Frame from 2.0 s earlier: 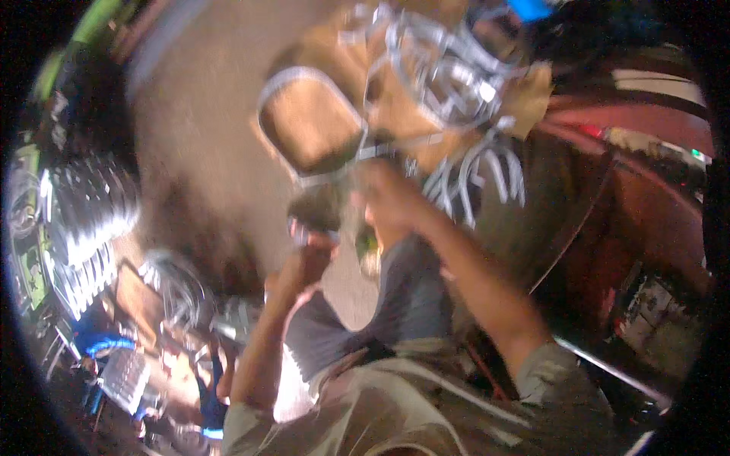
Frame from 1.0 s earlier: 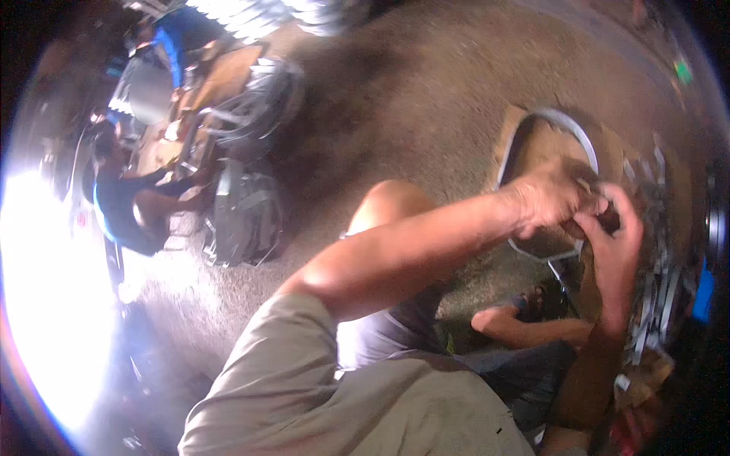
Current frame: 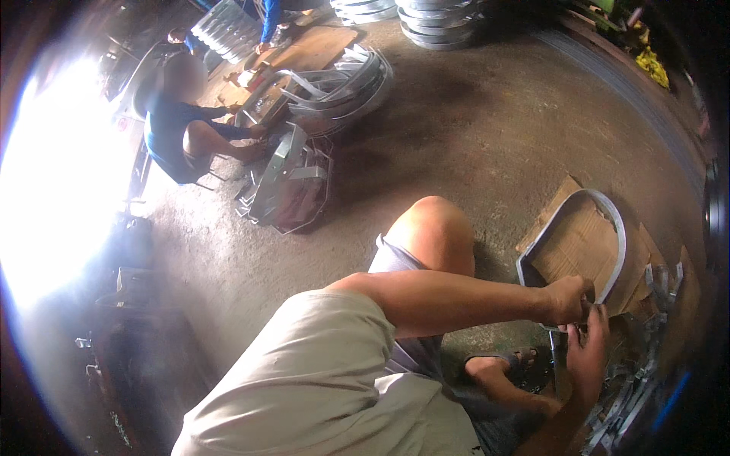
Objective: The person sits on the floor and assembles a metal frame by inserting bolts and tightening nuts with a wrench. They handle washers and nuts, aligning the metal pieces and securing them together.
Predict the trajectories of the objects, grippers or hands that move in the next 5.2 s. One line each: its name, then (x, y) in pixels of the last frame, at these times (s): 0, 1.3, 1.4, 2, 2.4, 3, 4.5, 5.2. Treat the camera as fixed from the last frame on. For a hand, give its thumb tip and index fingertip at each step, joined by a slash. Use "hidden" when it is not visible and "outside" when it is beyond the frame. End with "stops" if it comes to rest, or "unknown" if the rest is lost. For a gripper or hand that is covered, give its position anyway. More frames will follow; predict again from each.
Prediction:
left hand: (581, 317)/(585, 304) (595, 295)/(585, 295) (600, 293)/(593, 293) (609, 308)/(616, 294) (609, 318)/(614, 301) (603, 311)/(609, 292) (591, 306)/(589, 296) (592, 288)/(588, 287)
right hand: (570, 330)/(587, 302) (582, 309)/(588, 303) (590, 309)/(595, 295) (600, 320)/(603, 314) (605, 322)/(609, 312) (598, 322)/(607, 306) (583, 315)/(595, 301) (580, 308)/(584, 307)

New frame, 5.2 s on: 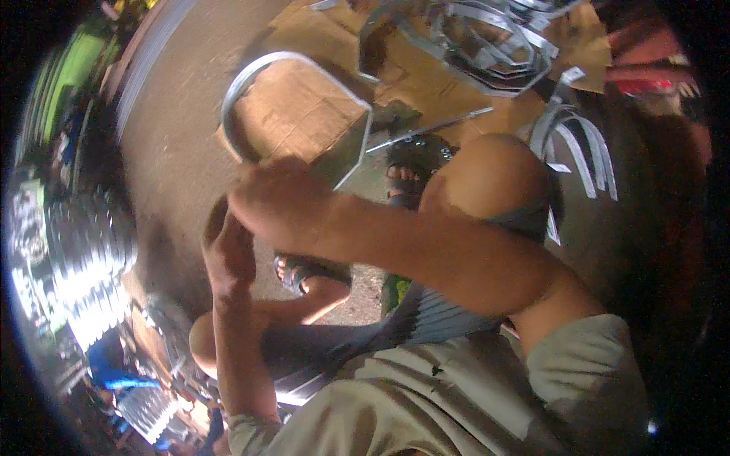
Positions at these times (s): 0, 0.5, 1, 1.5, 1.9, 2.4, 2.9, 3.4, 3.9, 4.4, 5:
long threaded rod with nuts: (431, 129) (431, 129) (431, 129) (431, 129) (431, 129) (431, 129) (431, 129) (437, 137) (477, 161) (441, 157) (369, 187)
left hand: (233, 200)/(246, 188) (223, 200)/(237, 184) (225, 240)/(222, 225) (342, 228)/(336, 222) (372, 217)/(364, 206) (364, 198)/(367, 197) (356, 201)/(361, 200) (355, 200)/(358, 201) (334, 195)/(335, 193) (319, 194)/(315, 191) (300, 211)/(297, 206)
right hand: (257, 213)/(261, 199) (244, 196)/(241, 185) (173, 95)/(176, 103) outside (414, 156)/(418, 151) (375, 185)/(377, 184) (420, 128)/(428, 130) (427, 126)/(439, 124) (472, 146)/(477, 143) (444, 169)/(447, 168) (375, 182)/(374, 176)

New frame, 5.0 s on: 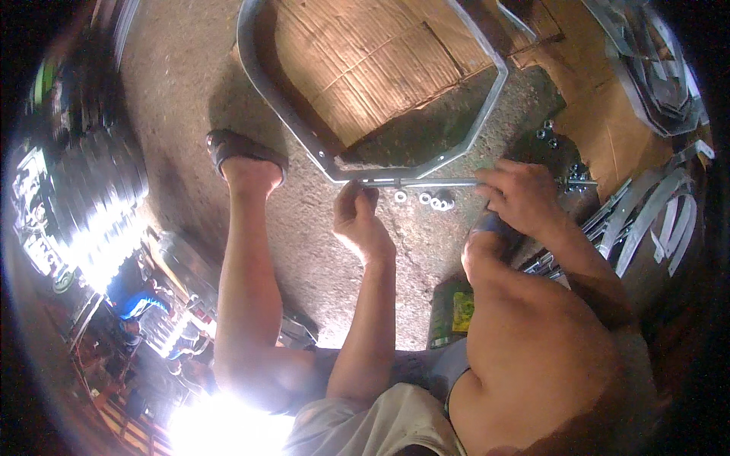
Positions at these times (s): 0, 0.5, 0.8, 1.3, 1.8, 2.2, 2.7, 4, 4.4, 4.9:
U-shaped metal band: (246, 28) (246, 28) (246, 28) (246, 28) (246, 28) (246, 28) (246, 28) outside outside outside
angled metal base bracket: (420, 172) (420, 172) (420, 172) (420, 172) (420, 172) (420, 172) (420, 172) (454, 157) (451, 157) (446, 161)
long threaded rod with nuts: (468, 182) (460, 155) (453, 127) (433, 111) (391, 107) (366, 131) (406, 97) (410, 95) (409, 77) (418, 84)
left hand: (359, 192)/(354, 180) (347, 184)/(339, 174) (317, 182)/(300, 174) (316, 160)/(321, 155) (322, 163)/(325, 158) (342, 149)/(340, 141) (353, 163)/(323, 166) (442, 86)/(434, 67) (430, 74)/(424, 64) (455, 5)/(422, 4)
right hand: (483, 192)/(482, 177) (455, 164)/(457, 160) (450, 139)/(450, 131) (431, 124)/(431, 118) (416, 108)/(420, 101) (412, 107)/(406, 92) (471, 118)/(467, 105) (482, 59)/(491, 47) (485, 59)/(492, 47) (487, 80)/(490, 57)

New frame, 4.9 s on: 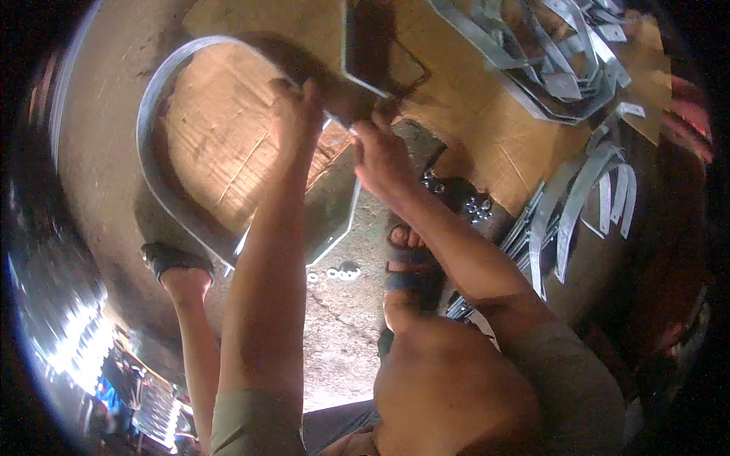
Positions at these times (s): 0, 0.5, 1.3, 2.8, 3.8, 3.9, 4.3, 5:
U-shaped metal band: (180, 55) (182, 56) (182, 53) (144, 74) (145, 71) (141, 74) (186, 54) (148, 183)
angled metal base bracket: (339, 239) (341, 239) (340, 240) (297, 279) (299, 281) (299, 283) (324, 278) (325, 271)
long threaded rod with nuts: (244, 239) (244, 239) (244, 239) (244, 239) (244, 239) (244, 239) (281, 221) (278, 219)
left hand: (318, 80)/(290, 86) (309, 91)/(290, 98) (307, 93)/(290, 94) (202, 120)/(244, 119) (207, 123)/(251, 119) (207, 125)/(252, 119) (286, 150)/(294, 140) (335, 185)/(333, 164)
right hand: (361, 149)/(358, 126) (358, 161)/(358, 136) (359, 160)/(360, 139) (294, 229)/(311, 190) (290, 225)/(302, 193) (291, 225)/(302, 195) (325, 193)/(328, 177) (358, 175)/(355, 166)

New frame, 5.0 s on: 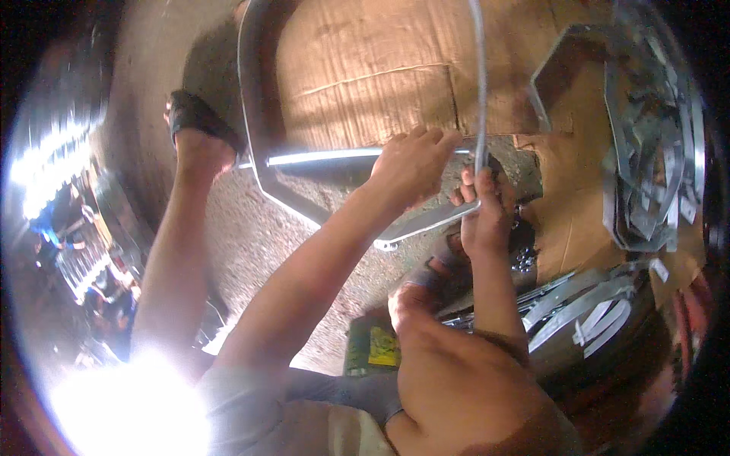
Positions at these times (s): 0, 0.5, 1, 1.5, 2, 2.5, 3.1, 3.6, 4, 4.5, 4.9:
U-shaped metal band: (260, 17) (496, 21) (500, 30) (496, 35) (489, 29) outside outside outside outside outside outside
angled metal base bracket: (390, 236) (417, 234) (419, 231) (412, 233) (411, 230) (379, 229) (374, 240) (375, 246) (374, 256) (370, 248) (366, 247)
long threaded rod with nuts: (365, 153) (365, 152) (367, 156) (367, 157) (369, 154) (389, 158) (395, 169) hidden hidden hidden (377, 174)
left hand: (441, 159)/(451, 139) (452, 173)/(460, 138) (456, 169)/(469, 144) (451, 161)/(468, 150) (455, 161)/(459, 153) (461, 153)/(459, 158) (476, 82)/(468, 102) (467, 59)/(467, 104) (469, 63)/(466, 109) (472, 74)/(470, 109) (410, 173)/(413, 157)
right hand: (482, 169)/(474, 157) (495, 167)/(486, 161) (502, 163)/(487, 154) (500, 162)/(482, 153) (494, 161)/(479, 149) (478, 163)/(465, 156) (446, 174)/(452, 148) (422, 188)/(437, 159) (427, 189)/(439, 162) (441, 179)/(445, 155) (452, 185)/(440, 169)

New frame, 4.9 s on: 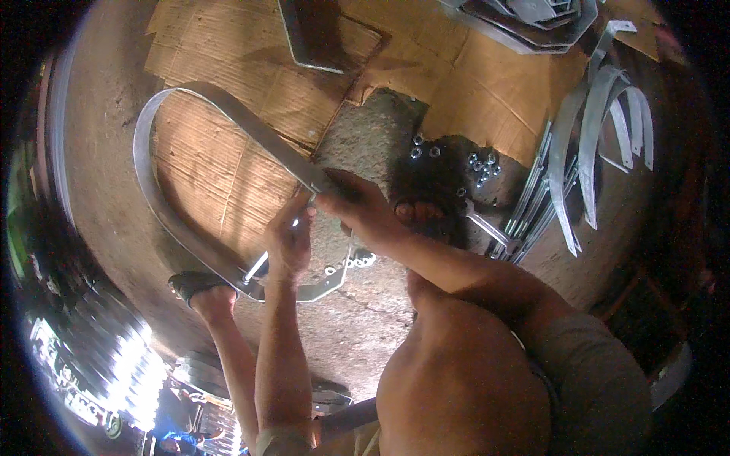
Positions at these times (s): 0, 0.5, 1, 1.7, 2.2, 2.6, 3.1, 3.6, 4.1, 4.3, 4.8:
U-shaped metal band: (163, 95) (167, 91) (166, 96) (180, 96) (170, 96) (159, 81) (165, 75) (158, 79) stops
angled metal base bracket: (328, 284) (324, 278) (332, 255) (378, 229) (362, 241) (331, 212) (319, 225) stops
long threaded rod with nuts: (283, 237) (277, 236) (282, 215) (324, 189) (302, 190) (285, 160) (284, 165) (284, 164) (286, 164) (284, 159) (287, 157)
spare angled metal bracket: (293, 32) (293, 32) (293, 32) (293, 32) (293, 32) (293, 32) (277, 9) outside outside stops
left hand: (312, 209)/(308, 194) (318, 186)/(309, 173) (261, 280)/(250, 286) (295, 271)/(289, 276) (265, 279)/(264, 281) (244, 255)/(239, 257) (245, 251)/(245, 243) stops
right hand: (319, 200)/(316, 191) (327, 176)/(329, 178) (358, 157)/(369, 127) (391, 124)/(394, 109) (368, 108)/(376, 93) (343, 89)/(348, 78) (356, 69)/(375, 56) (443, 8)/outside (334, 62)/(335, 51) (338, 59)/(338, 48) (339, 48)/(346, 42)

